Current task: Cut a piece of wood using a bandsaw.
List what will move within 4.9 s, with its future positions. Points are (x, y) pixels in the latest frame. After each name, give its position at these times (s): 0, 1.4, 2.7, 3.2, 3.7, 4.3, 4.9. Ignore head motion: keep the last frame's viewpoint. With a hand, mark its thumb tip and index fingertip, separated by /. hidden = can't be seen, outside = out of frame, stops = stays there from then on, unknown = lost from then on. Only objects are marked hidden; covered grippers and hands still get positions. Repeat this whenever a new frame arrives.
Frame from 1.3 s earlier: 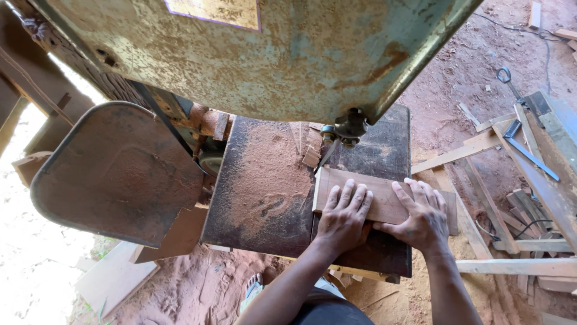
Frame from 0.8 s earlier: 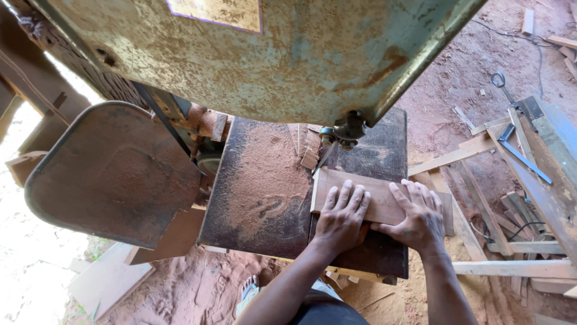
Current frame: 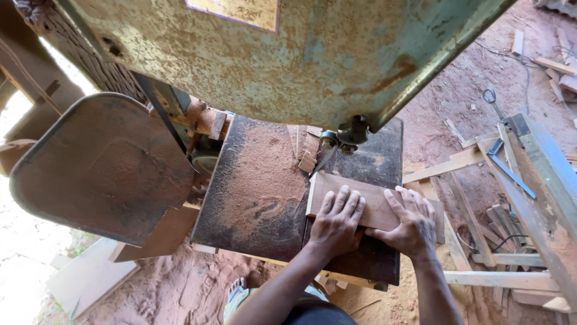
left hand: (360, 227)/(363, 198) (356, 224)/(358, 194) (356, 223)/(355, 193) (357, 221)/(356, 191) stops

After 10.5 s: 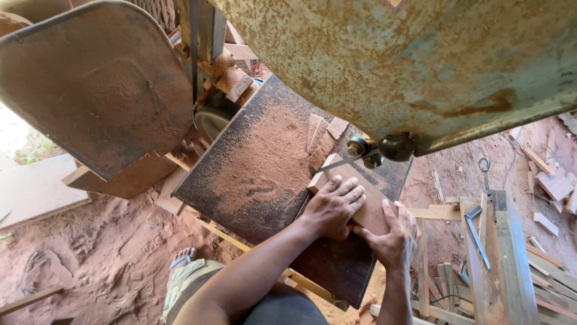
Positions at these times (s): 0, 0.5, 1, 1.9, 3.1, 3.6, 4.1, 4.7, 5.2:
left hand: (350, 223)/(361, 194) (353, 222)/(362, 192) (352, 221)/(360, 191) (351, 218)/(361, 190) (359, 219)/(365, 187) (358, 217)/(365, 186) stops
right hand: (353, 231)/(384, 203) (354, 230)/(386, 201) (354, 229)/(384, 200) (353, 226)/(385, 198) (359, 224)/(385, 195) stops

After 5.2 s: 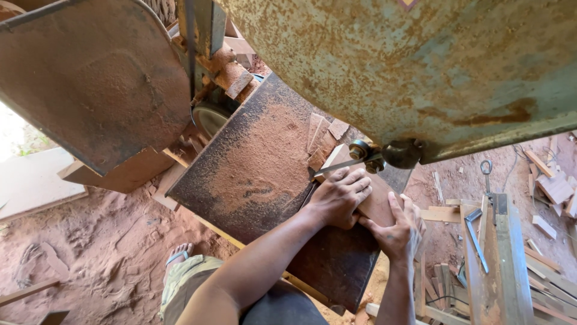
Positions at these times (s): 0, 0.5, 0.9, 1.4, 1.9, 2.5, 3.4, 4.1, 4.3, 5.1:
reddish-brown wooden board: (375, 195) (376, 194) (377, 195) (377, 205) (345, 237) (310, 232) (319, 244) (349, 234) (351, 231) (353, 229)
left hand: (364, 217)/(370, 184) (368, 220)/(370, 183) (365, 218)/(371, 184) (357, 207)/(369, 192) (322, 318)/(326, 252) (276, 292)/(273, 240) (304, 261)/(315, 241) (342, 256)/(350, 219) (345, 255)/(351, 219) (345, 250)/(352, 215)
right hand: (361, 221)/(389, 193) (361, 221)/(390, 193) (361, 220)/(391, 193) (359, 232)/(395, 215) (315, 275)/(344, 258) (352, 214)/(358, 197) (325, 270)/(359, 238) (337, 262)/(374, 232) (339, 261)/(375, 230) (343, 260)/(378, 228)

